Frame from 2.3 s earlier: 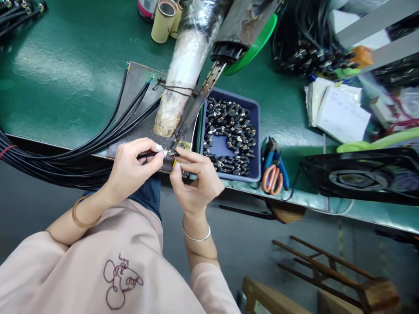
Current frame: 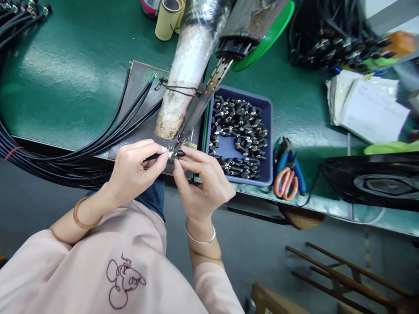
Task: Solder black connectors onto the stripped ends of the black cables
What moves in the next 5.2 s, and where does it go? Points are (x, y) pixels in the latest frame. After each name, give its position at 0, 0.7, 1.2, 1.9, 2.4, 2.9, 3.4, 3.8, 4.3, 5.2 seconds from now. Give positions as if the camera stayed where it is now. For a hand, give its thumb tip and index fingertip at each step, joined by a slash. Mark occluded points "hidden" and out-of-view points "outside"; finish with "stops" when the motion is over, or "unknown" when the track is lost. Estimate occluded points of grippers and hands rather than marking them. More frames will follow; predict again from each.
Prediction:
black cable with stripped end: (151, 158) (148, 159) (145, 170) (147, 171) (150, 162) (151, 163) (150, 164) (150, 164) (149, 174) (146, 179)
small black connector: (178, 154) (177, 156) (179, 167) (175, 167) (175, 156) (179, 153) (179, 152) (177, 155) (180, 161) (170, 173)
silver solder wire: (191, 138) (196, 134) (220, 129) (204, 144) (201, 130) (195, 133) (198, 131) (200, 130) (215, 126) (212, 137)
left hand: (165, 154)/(162, 166) (164, 155)/(160, 167) (165, 169)/(155, 182) (162, 171)/(158, 179) (162, 159)/(159, 168) (166, 157)/(163, 165) (167, 158)/(166, 164) (165, 159)/(163, 166) (168, 166)/(164, 173) (161, 177)/(162, 183)
right hand: (175, 162)/(175, 167) (175, 165)/(175, 171) (219, 173)/(210, 167) (204, 176)/(208, 168) (179, 167)/(178, 170) (180, 161)/(178, 165) (175, 162)/(175, 162) (177, 165)/(174, 170) (207, 165)/(203, 163) (169, 175)/(167, 174)

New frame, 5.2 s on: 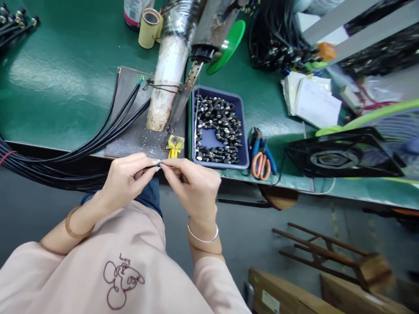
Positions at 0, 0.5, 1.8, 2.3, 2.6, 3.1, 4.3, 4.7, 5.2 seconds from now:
black cable with stripped end: (143, 171) (142, 166) (141, 161) (142, 161) (143, 157) (144, 152) stops
small black connector: (164, 163) (164, 154) (168, 162) (169, 156) (168, 151) (168, 145) (169, 146) (169, 143) (169, 147)
silver solder wire: (196, 126) (196, 122) (187, 124) (191, 124) (191, 120) (187, 116) (187, 114) (179, 127) (183, 123)
left hand: (156, 168)/(157, 173) (150, 161)/(154, 163) (164, 168)/(154, 169) (163, 162)/(155, 164) (164, 156)/(155, 159) (163, 149)/(155, 154) stops
right hand: (163, 164)/(161, 164) (158, 159)/(156, 162) (169, 160)/(165, 161) (205, 164)/(195, 153) (185, 158)/(187, 153) (170, 153)/(169, 156) (168, 155)/(169, 160) (168, 150)/(168, 153) (167, 157)/(168, 160)

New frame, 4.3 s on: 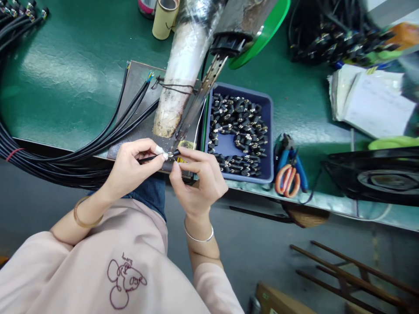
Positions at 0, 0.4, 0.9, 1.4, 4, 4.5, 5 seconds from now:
black cable with stripped end: (147, 158) (147, 157) (147, 158) (149, 172) hidden hidden hidden
small black connector: (175, 154) (176, 150) (176, 155) (177, 162) hidden hidden hidden
silver solder wire: (200, 118) (190, 133) (195, 128) (211, 136) hidden hidden (235, 120)
left hand: (168, 158)/(159, 163) (169, 155)/(159, 160) (167, 157)/(159, 163) (165, 165)/(163, 173) unknown
right hand: (174, 163)/(174, 169) (174, 158)/(174, 162) (172, 164)/(173, 169) (221, 179)/(235, 173) unknown

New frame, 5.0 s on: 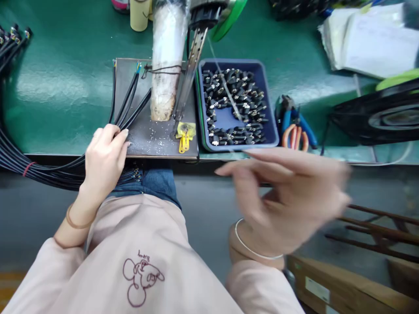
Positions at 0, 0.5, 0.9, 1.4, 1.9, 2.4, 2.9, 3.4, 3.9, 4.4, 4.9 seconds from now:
black cable with stripped end: hidden (118, 124) (63, 93) (163, 185) (152, 164) (129, 96) (103, 91) (154, 179) (149, 157) (154, 159) (154, 160)
small black connector: hidden hidden hidden (231, 121) (221, 141) (229, 146) (226, 145) (224, 156) (189, 147) (189, 145) (193, 149)
silver solder wire: (227, 90) (229, 76) (222, 68) (220, 66) (204, 113) (208, 111) (205, 113) (201, 119) (187, 116) (195, 113) (197, 114)
left hand: (127, 141)/(131, 138) (118, 125)/(120, 127) (91, 115)/(83, 122) (174, 198)/(172, 202) (173, 158)/(173, 157) (130, 101)/(133, 103) (114, 109)/(117, 113) (172, 187)/(174, 184) (171, 156)/(163, 155) (174, 155)/(170, 155) (173, 155)/(172, 159)
right hand: (215, 163)/(214, 155) (251, 123)/(253, 131) (234, 117)/(239, 121) (230, 123)/(237, 125) (219, 142)/(227, 151) (224, 149)/(231, 157) (221, 149)/(228, 157) (219, 158)/(232, 167) (187, 155)/(188, 157) (190, 156)/(191, 158) (193, 159)/(195, 161)

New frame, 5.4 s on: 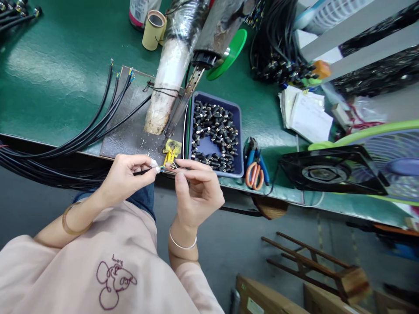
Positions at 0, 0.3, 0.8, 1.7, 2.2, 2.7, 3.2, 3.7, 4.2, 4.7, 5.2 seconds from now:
black cable with stripped end: (141, 171) (141, 170) (139, 166) (142, 156) (142, 154) (141, 156) (139, 159) (140, 155) (142, 152) (143, 152) (142, 155)
small black connector: (174, 166) (172, 166) (169, 166) (166, 152) (166, 149) (165, 152) (164, 156) (162, 152) (164, 149) (165, 150) (165, 153)
left hand: (158, 171)/(155, 177) (155, 170)/(150, 178) (157, 167)/(154, 169) (159, 156)/(152, 162) (160, 152)/(154, 158) (158, 155)/(152, 162) (158, 162)/(154, 166) (156, 157)/(150, 164) (158, 150)/(151, 159) (159, 151)/(151, 159) (157, 154)/(151, 162)
right hand: (176, 174)/(177, 177) (175, 175)/(176, 178) (172, 174)/(173, 176) (167, 162)/(170, 168) (167, 158)/(167, 163) (166, 162)/(166, 170) (165, 161)/(165, 166) (164, 161)/(164, 168) (166, 158)/(166, 163) (164, 160)/(164, 166) (164, 161)/(164, 167)

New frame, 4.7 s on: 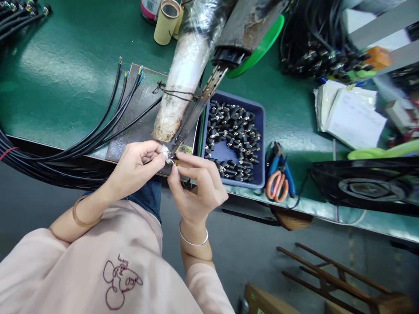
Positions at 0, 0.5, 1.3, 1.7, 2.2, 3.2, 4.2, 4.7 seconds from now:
black cable with stripped end: (149, 159) (148, 162) (146, 164) (150, 163) (150, 159) (148, 169) (142, 180) (146, 183)
small black connector: (174, 157) (174, 161) (170, 164) (173, 160) (174, 156) (175, 162) (172, 176) (170, 179)
silver solder wire: (196, 135) (195, 138) (194, 136) (196, 133) (195, 132) (196, 140) (191, 144) (192, 145)
left hand: (167, 158)/(158, 167) (165, 161)/(158, 170) (162, 167)/(151, 177) (164, 164)/(160, 173) (164, 159)/(159, 171) (162, 175)/(163, 177) (160, 180)/(159, 184) (160, 184)/(154, 191)
right hand: (172, 167)/(172, 175) (172, 169)/(172, 176) (173, 168)/(172, 174) (173, 167)/(173, 173) (174, 162)/(173, 168) (180, 169)/(176, 176) (174, 183)/(169, 171) (169, 181)/(162, 175)

